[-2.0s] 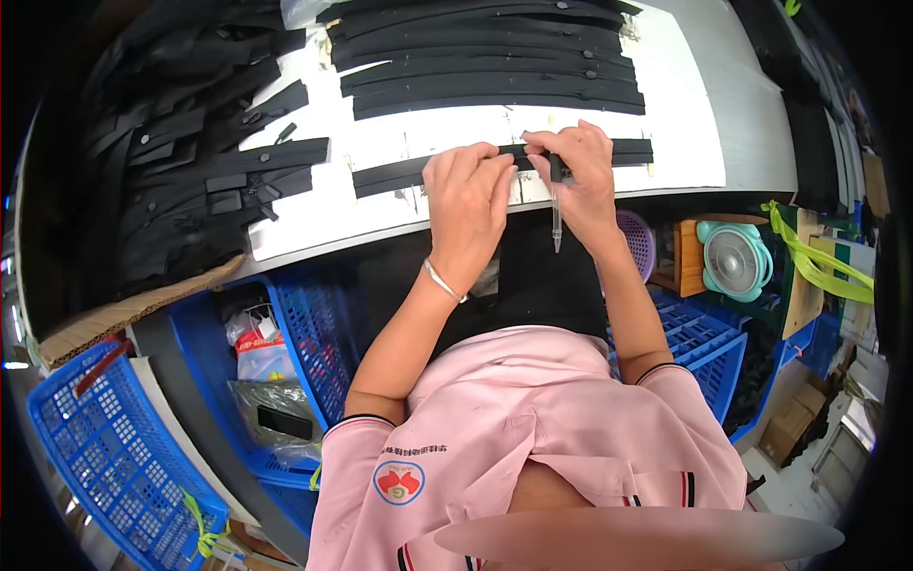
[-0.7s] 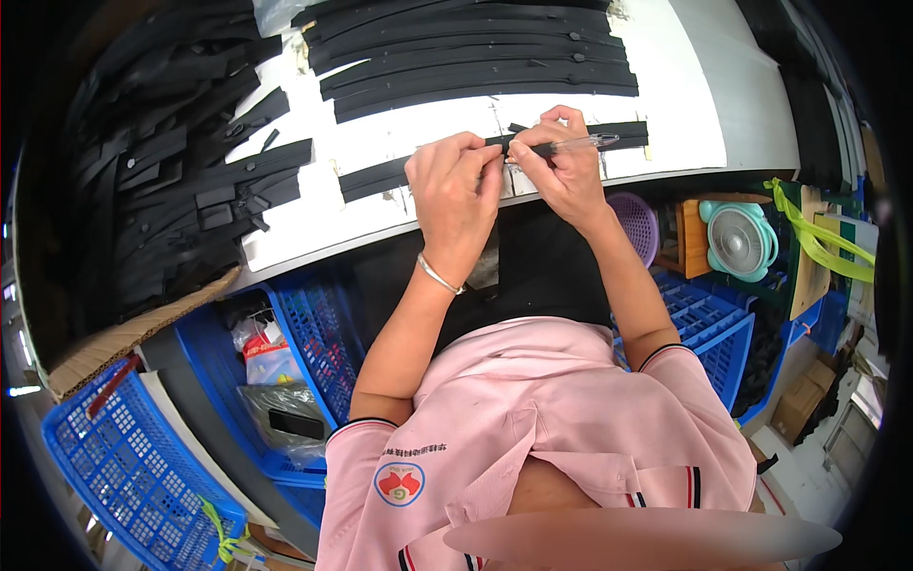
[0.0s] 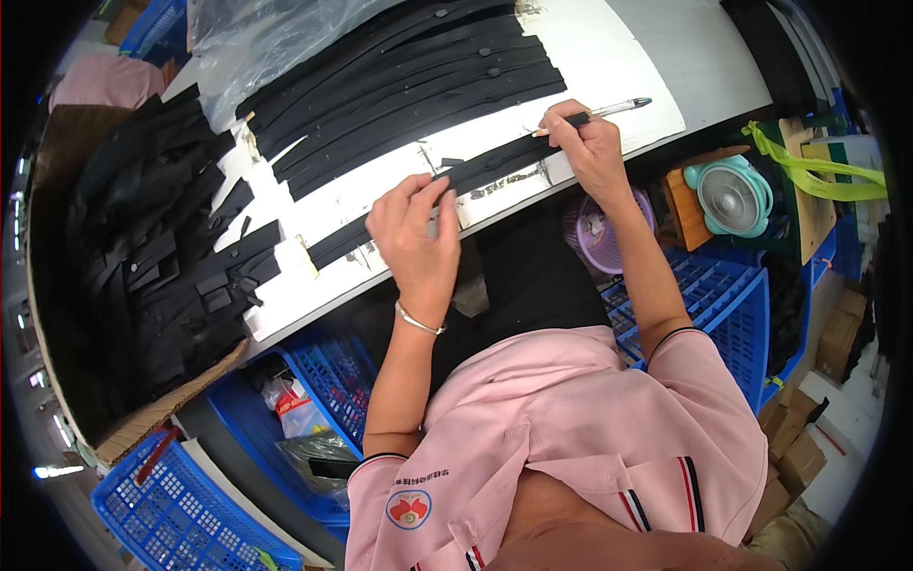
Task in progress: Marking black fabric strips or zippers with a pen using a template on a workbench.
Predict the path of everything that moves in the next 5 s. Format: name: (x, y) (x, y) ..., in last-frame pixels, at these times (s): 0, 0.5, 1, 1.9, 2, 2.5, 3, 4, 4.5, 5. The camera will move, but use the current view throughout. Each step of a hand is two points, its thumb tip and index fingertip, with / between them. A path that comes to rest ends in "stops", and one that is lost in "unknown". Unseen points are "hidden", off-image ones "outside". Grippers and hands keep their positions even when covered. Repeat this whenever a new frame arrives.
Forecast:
clear pen with black grip: (592, 116) (578, 121) (580, 124) (621, 122) (620, 121) (612, 123) (563, 170) (598, 189) (452, 175) (403, 191)
black zipper: (442, 184) (442, 184) (442, 184) (429, 147) (416, 125) (432, 133) (478, 113) (503, 105) stops
black zipper: hidden hidden hidden (199, 278) (199, 278) (193, 286) (327, 236) (446, 184) (438, 189) (438, 189)
left hand: (450, 196)/(446, 185) (516, 163)/(516, 151) (514, 164)/(517, 152) (488, 171)/(473, 135) (476, 151)/(459, 115) (264, 251)/(262, 235) (457, 184)/(436, 156) (396, 258)/(341, 232) stops
right hand: (549, 118)/(544, 130) (538, 125)/(537, 133) (540, 137)/(541, 145) (577, 120)/(568, 127) (578, 118)/(568, 125) (570, 117)/(562, 125) (535, 150)/(525, 122) (589, 156)/(583, 134) (403, 189)/(395, 181) (364, 210)/(370, 208)

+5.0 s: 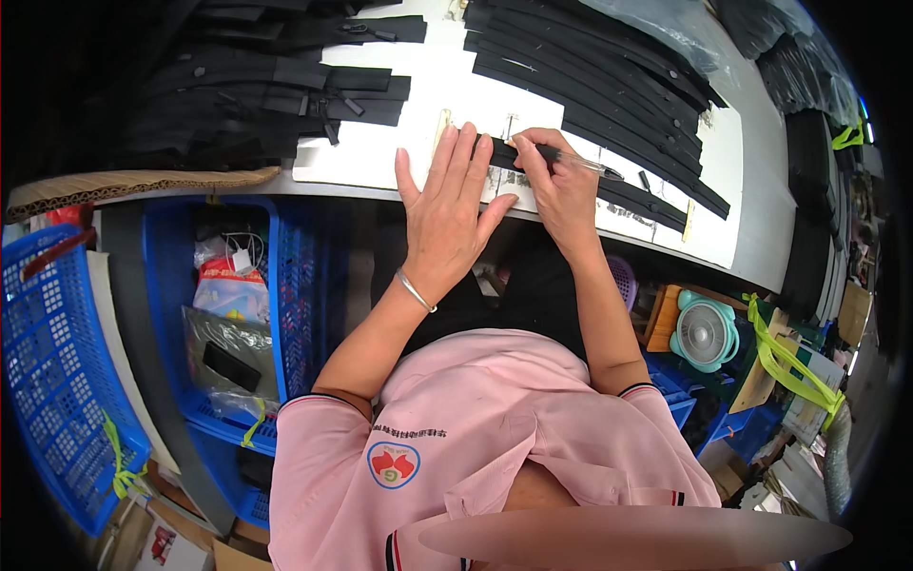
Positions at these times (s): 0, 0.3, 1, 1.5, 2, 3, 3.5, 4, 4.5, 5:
clear pen with black grip: (565, 158) (565, 158) (648, 186) (638, 185) (627, 182) (687, 214) (687, 219) (691, 225) stops
black zipper: (655, 163) (655, 163) (655, 163) (655, 163) (655, 163) (655, 163) (655, 163) (655, 163) (655, 163) (617, 97)
black zipper: (578, 177) (578, 177) (578, 177) (578, 177) (578, 177) (578, 177) (578, 177) (578, 177) (578, 177) (592, 102)
left hand: (507, 202)/(486, 140) (506, 200)/(484, 141) (499, 199)/(479, 142) (576, 236)/(575, 175) (564, 229)/(572, 179) (636, 210)/(643, 200) (635, 211)/(640, 200) (631, 192)/(641, 177) (547, 146)/(549, 105) (634, 125)/(643, 74)
right hand: (520, 144)/(517, 145) (520, 154)/(518, 162) (616, 168)/(606, 172) (606, 167)/(598, 173) (599, 177)/(592, 187) (666, 194)/(656, 197) (666, 202)/(656, 206) stops

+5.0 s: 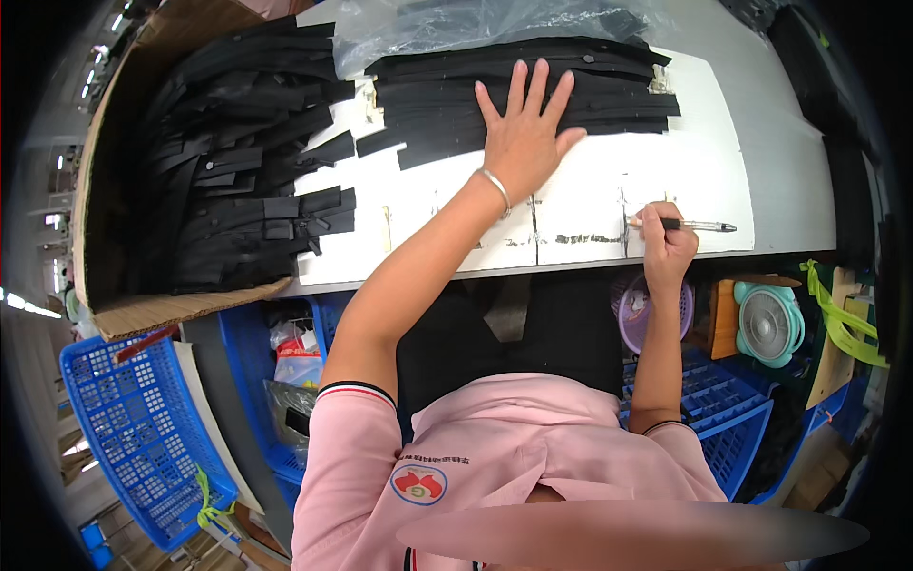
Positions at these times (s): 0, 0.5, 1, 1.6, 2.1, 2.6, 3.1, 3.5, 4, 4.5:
clear pen with black grip: (683, 224) (682, 232) (685, 223) (688, 214) (689, 216) (619, 289) (654, 280) (664, 269) (525, 206) (500, 210)
black zipper: hidden hidden hidden (283, 195) (411, 216) (489, 216) (537, 217) (544, 221) (533, 221) (533, 221)
batch of black zippers: (519, 86) (463, 44) (457, 39) hidden hidden hidden hidden hidden hidden hidden
left hand: (583, 135)/(568, 78) (518, 21)/(508, 4) (477, 140)/(473, 103) (336, 190)/(331, 173) (494, 216)/(489, 206) (581, 226)/(585, 197) (467, 262)/(442, 220) (466, 267)/(434, 224) stops
right hand: (645, 208)/(640, 217) (643, 213)/(638, 221) (650, 206)/(644, 214) (652, 199)/(646, 205) (655, 200)/(649, 203) (620, 242)/(622, 219) (656, 239)/(659, 220) (666, 238)/(665, 215) (476, 208)/(474, 207) (458, 213)/(461, 210)

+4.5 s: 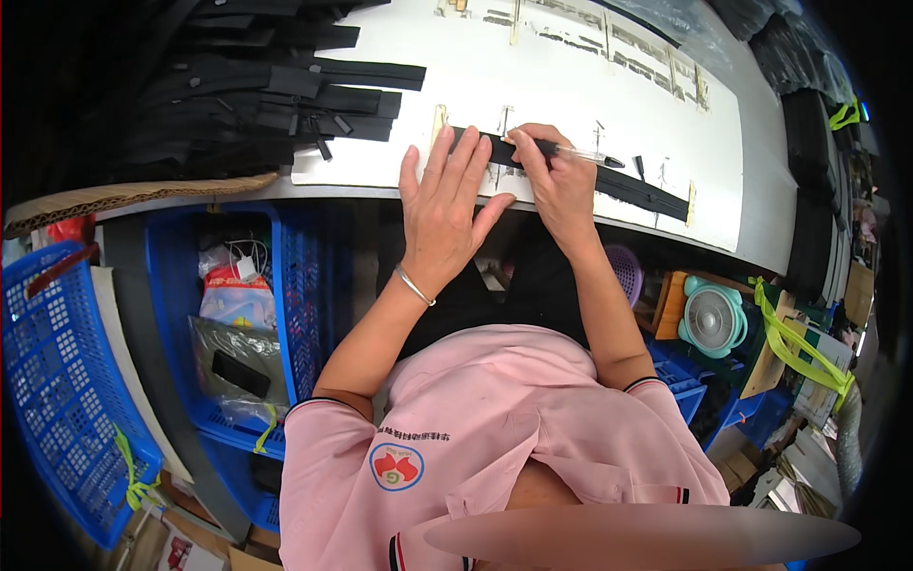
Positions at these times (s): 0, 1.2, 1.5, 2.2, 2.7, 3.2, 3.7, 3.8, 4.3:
clear pen with black grip: (562, 150) (647, 179) (640, 177) (634, 177) (655, 263) (658, 256) (661, 259) (662, 259) (648, 250)
left hand: (503, 199)/(485, 142) (508, 204)/(490, 145) (579, 225)/(582, 177) (567, 212)/(579, 180) (558, 208)/(574, 178) (562, 208)/(572, 173) (563, 208)/(576, 174) (562, 207)/(576, 173) (572, 217)/(581, 173)
right hand: (516, 139)/(514, 138) (612, 157)/(603, 162) (606, 158)/(599, 163) (603, 170)/(594, 181) (660, 224)/(683, 210) (661, 217)/(681, 201) (667, 217)/(682, 202) (668, 217)/(683, 201) (651, 198)/(666, 182)

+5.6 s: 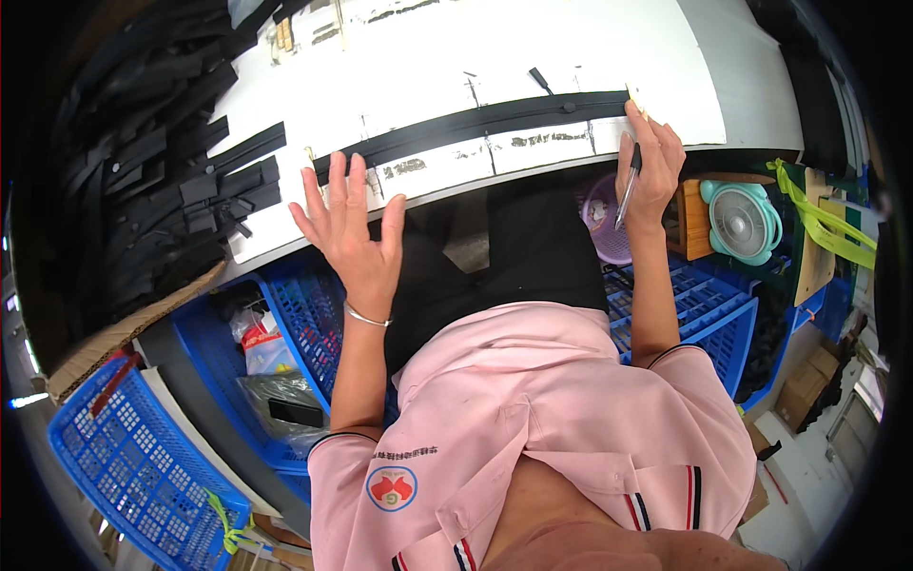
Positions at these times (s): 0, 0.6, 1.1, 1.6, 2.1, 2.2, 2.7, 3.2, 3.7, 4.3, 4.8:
clear pen with black grip: (631, 178) (635, 174) (560, 108) (551, 113) (548, 112) (562, 108) (637, 113) (666, 103) (634, 94) (615, 91) (615, 96)
left hand: (393, 195)/(361, 158) (470, 133)/(469, 124) (473, 136)/(472, 124) (474, 134)/(473, 123) (473, 135)/(472, 124) (474, 134)/(473, 124) (465, 137)/(466, 127) (459, 137)/(459, 122) (524, 130)/(528, 110) (558, 117)/(564, 107) (560, 116)/(564, 105)
right hand: (626, 133)/(633, 108) (610, 119)/(614, 90) (497, 104)/(503, 110) (495, 118)/(505, 130) (494, 121)/(494, 126) (502, 111)/(502, 120) (583, 95)/(564, 105) (618, 80)/(602, 87) (591, 85)/(584, 96) (579, 85)/(576, 94) (579, 96)/(578, 104)

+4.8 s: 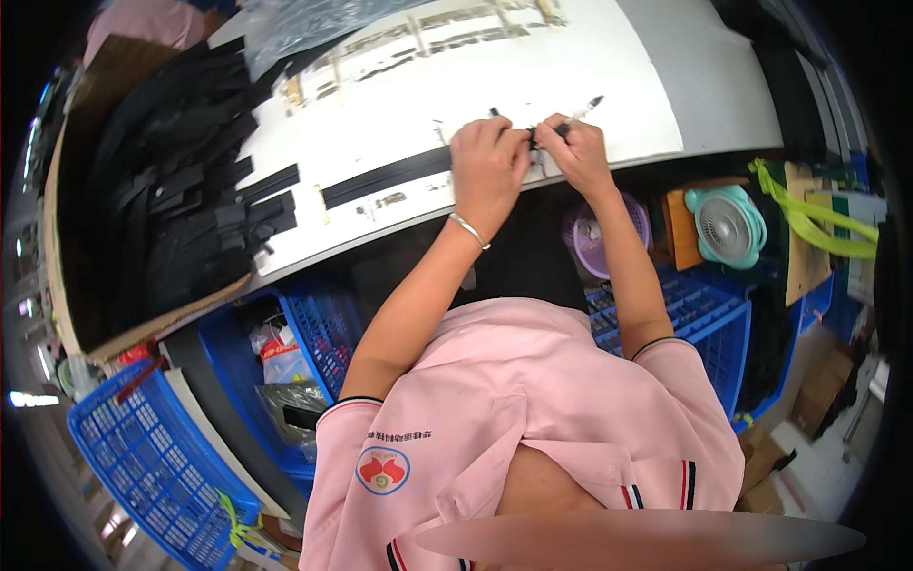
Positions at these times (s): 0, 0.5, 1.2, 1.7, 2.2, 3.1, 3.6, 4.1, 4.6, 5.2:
clear pen with black grip: (571, 123) (612, 125) (602, 117) (554, 161) (589, 190) (597, 195) (447, 150) (422, 158) (422, 166) (509, 141)
black zipper: (451, 157) (435, 110) (427, 98) stops
black zipper: (218, 204) (218, 204) (218, 204) (350, 174) (435, 143) (445, 163) (432, 167) stops
left hand: (522, 147)/(523, 137) (491, 125)/(480, 94) (297, 171)/(288, 166) (487, 154)/(474, 139) (446, 196)/(421, 159) (407, 228)/(369, 193) stops
right hand: (538, 127)/(540, 134) (574, 114)/(565, 123) (571, 109)/(564, 118) (531, 142)/(527, 119) (582, 163)/(576, 138) (588, 162)/(578, 138) (402, 158)/(394, 156) (388, 173)/(390, 170) (389, 185)/(399, 190) (468, 142)/(471, 148)

